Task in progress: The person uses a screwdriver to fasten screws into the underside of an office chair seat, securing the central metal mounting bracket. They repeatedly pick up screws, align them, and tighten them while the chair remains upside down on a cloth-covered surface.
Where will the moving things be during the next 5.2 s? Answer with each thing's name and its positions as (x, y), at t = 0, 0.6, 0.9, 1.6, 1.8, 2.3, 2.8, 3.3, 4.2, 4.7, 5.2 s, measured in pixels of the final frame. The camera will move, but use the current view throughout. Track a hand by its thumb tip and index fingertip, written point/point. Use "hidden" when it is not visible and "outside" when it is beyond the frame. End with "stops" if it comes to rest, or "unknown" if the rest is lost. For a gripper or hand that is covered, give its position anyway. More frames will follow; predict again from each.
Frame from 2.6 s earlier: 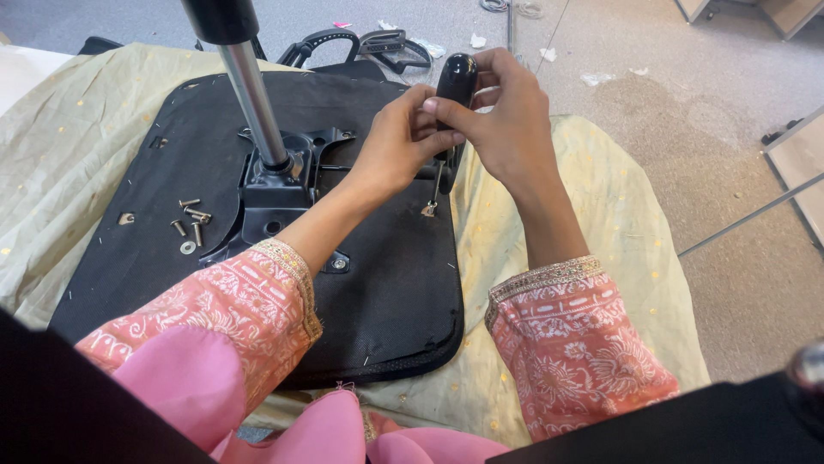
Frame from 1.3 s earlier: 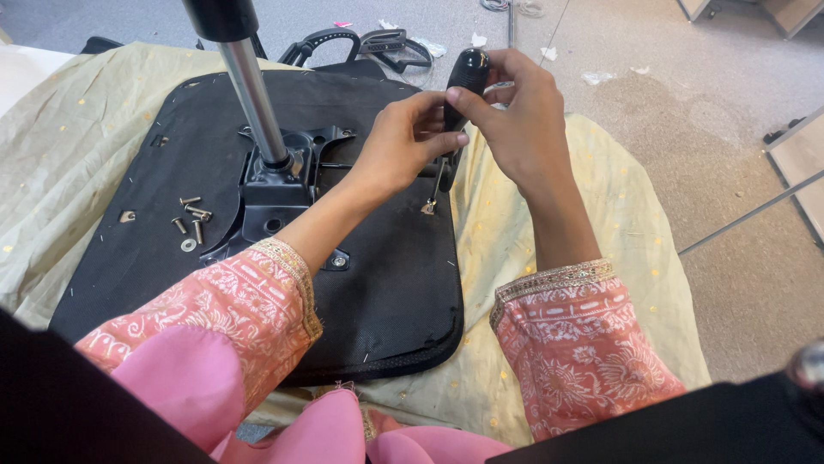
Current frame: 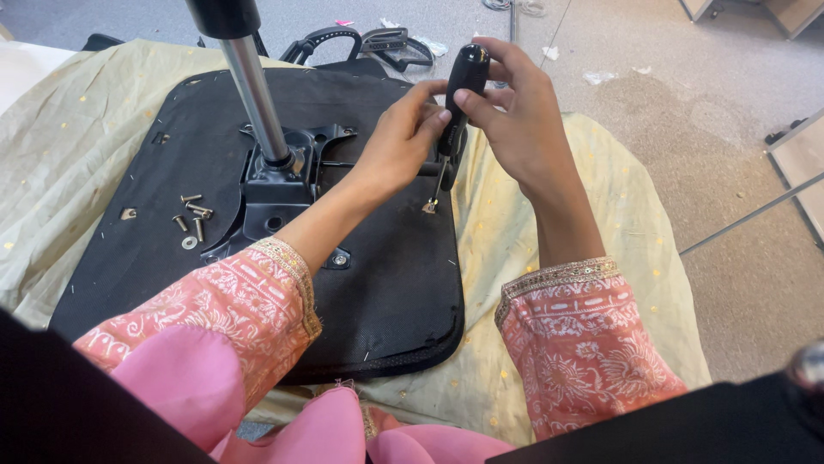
left hand: (449, 112)/(453, 86) (454, 121)/(440, 102) (455, 126)/(453, 115) (450, 120)/(451, 102) (459, 132)/(451, 116) (447, 121)/(445, 90) (447, 119)/(439, 90) (453, 128)/(449, 105) (446, 119)/(442, 88) (456, 128)/(450, 113) (454, 122)/(447, 81)
right hand: (461, 97)/(473, 44) (448, 92)/(468, 32) (453, 97)/(470, 44) (460, 92)/(469, 44) (438, 97)/(464, 75) (452, 94)/(463, 47) (449, 93)/(465, 51) (438, 105)/(470, 77) (444, 91)/(460, 50) (436, 99)/(463, 77) (455, 96)/(458, 57)

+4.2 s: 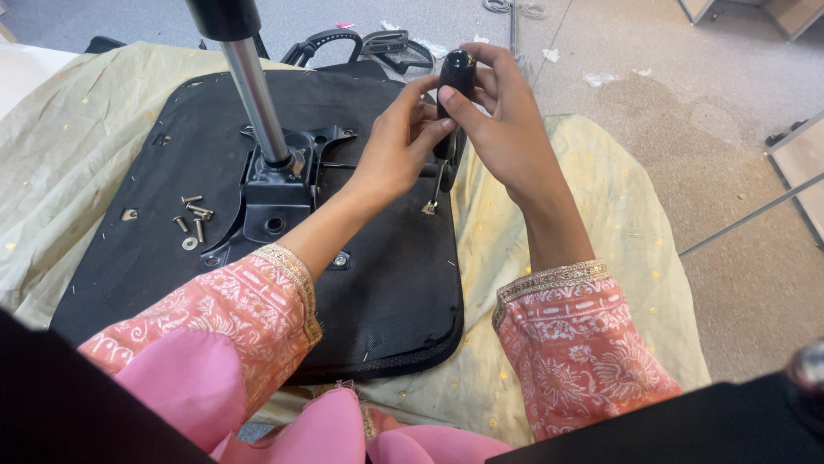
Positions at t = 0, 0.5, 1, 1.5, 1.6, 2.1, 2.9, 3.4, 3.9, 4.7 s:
left hand: (447, 122)/(444, 91) (457, 131)/(452, 115) (456, 125)/(449, 84) (450, 120)/(445, 101) (446, 116)/(448, 102) (458, 133)/(449, 109) (453, 129)/(448, 105) (446, 122)/(444, 111) (449, 122)/(440, 101) (452, 117)/(454, 92)
right hand: (445, 94)/(462, 53) (437, 102)/(465, 80) (456, 99)/(460, 60) (452, 95)/(468, 57) (454, 98)/(462, 51) (430, 112)/(464, 80) (436, 109)/(473, 79) (457, 97)/(452, 50) (435, 112)/(449, 62) (437, 96)/(467, 74)

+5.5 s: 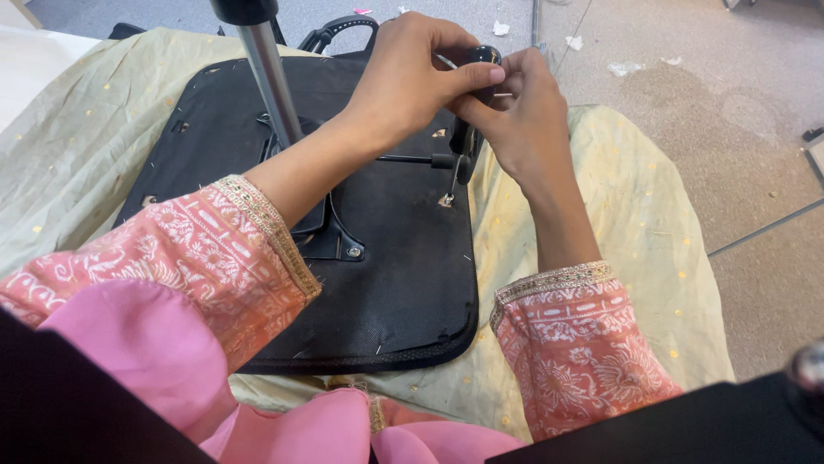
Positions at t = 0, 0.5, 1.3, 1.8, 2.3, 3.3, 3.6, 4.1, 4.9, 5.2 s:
left hand: (496, 70)/(478, 58) (477, 65)/(479, 37) (489, 75)/(479, 38) (481, 75)/(489, 38) (497, 77)/(503, 39) (488, 63)/(489, 32) (472, 59)/(478, 29) (487, 71)/(499, 35) (491, 67)/(463, 43) (465, 49)/(470, 22)
right hand: (454, 93)/(492, 72) (461, 109)/(480, 84) (443, 120)/(461, 93) (462, 114)/(466, 78) (449, 122)/(470, 96) (444, 116)/(476, 86) (466, 114)/(462, 83) (444, 120)/(473, 97) (437, 124)/(465, 110) (459, 99)/(463, 64)

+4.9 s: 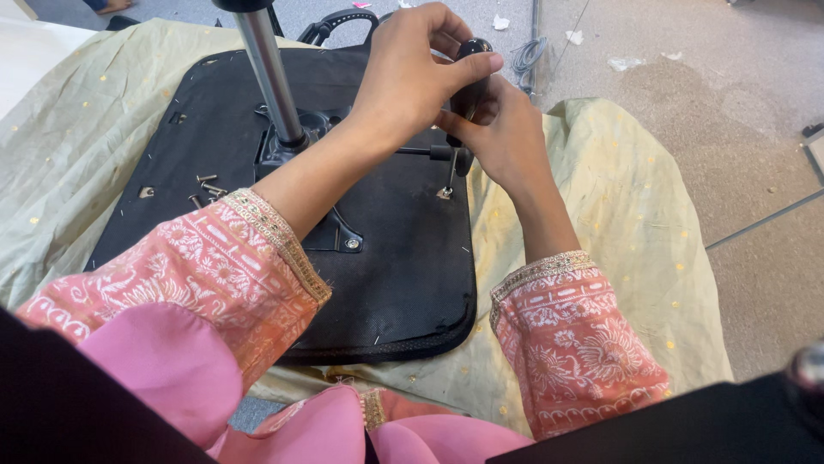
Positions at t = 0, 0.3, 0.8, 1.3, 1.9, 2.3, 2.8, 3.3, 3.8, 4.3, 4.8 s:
left hand: (492, 59)/(463, 36) (465, 42)/(470, 15) (493, 67)/(475, 36) (466, 44)/(479, 19) (470, 52)/(482, 18) (490, 69)/(496, 30) (472, 57)/(489, 21) (468, 56)/(472, 24) (489, 75)/(497, 30) (462, 57)/(472, 25) (482, 71)/(489, 29)
right hand: (436, 118)/(465, 104) (459, 93)/(463, 57) (448, 96)/(476, 75) (457, 92)/(454, 68) (457, 103)/(464, 68) (447, 108)/(460, 86) (460, 100)/(457, 74) (455, 95)/(467, 55) (451, 106)/(470, 85) (460, 107)/(457, 74) (443, 112)/(467, 79)

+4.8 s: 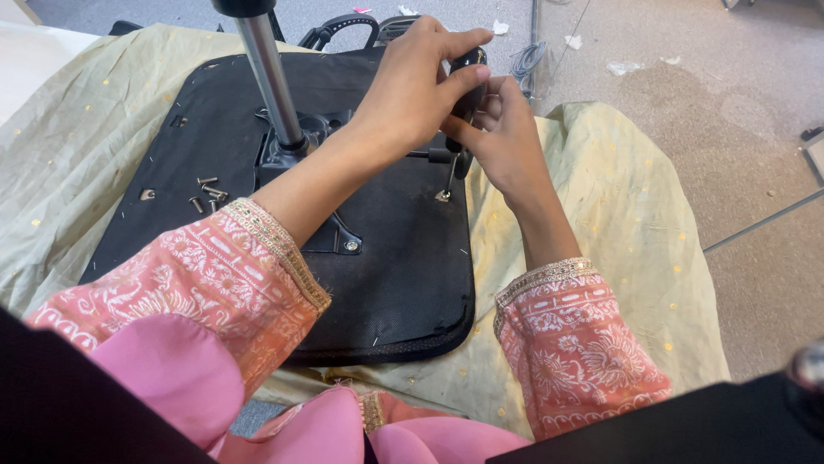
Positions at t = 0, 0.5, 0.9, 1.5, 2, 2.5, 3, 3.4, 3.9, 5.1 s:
left hand: (481, 73)/(487, 32) (477, 67)/(486, 31) (475, 68)/(484, 29) (479, 71)/(484, 42) (465, 61)/(480, 24) (466, 66)/(465, 26) (487, 72)/(486, 35) (468, 59)/(471, 13) (488, 76)/(490, 34) (482, 73)/(482, 47)

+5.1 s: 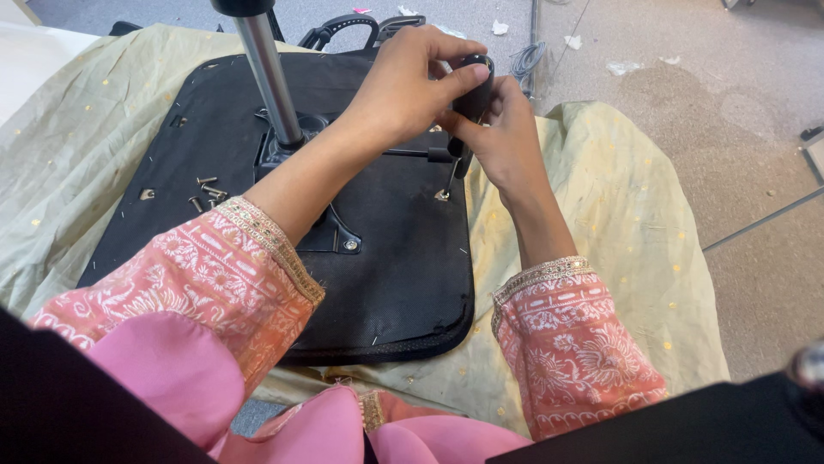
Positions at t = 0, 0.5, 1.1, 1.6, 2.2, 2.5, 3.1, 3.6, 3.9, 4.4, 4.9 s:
left hand: (479, 72)/(480, 47) (468, 57)/(467, 36) (461, 59)/(471, 37) (475, 75)/(480, 39) (483, 80)/(484, 50) (478, 75)/(483, 34) (482, 83)/(492, 47) (461, 72)/(478, 41) (478, 81)/(485, 38) (470, 76)/(475, 40) (473, 74)/(466, 46)
right hand: (441, 112)/(467, 87) (453, 104)/(454, 80) (452, 106)/(452, 73) (438, 114)/(461, 93) (439, 123)/(450, 114) (434, 118)/(446, 93) (442, 120)/(455, 103) (451, 123)/(451, 95) (437, 128)/(457, 106) (453, 127)/(457, 103) (443, 125)/(458, 92)

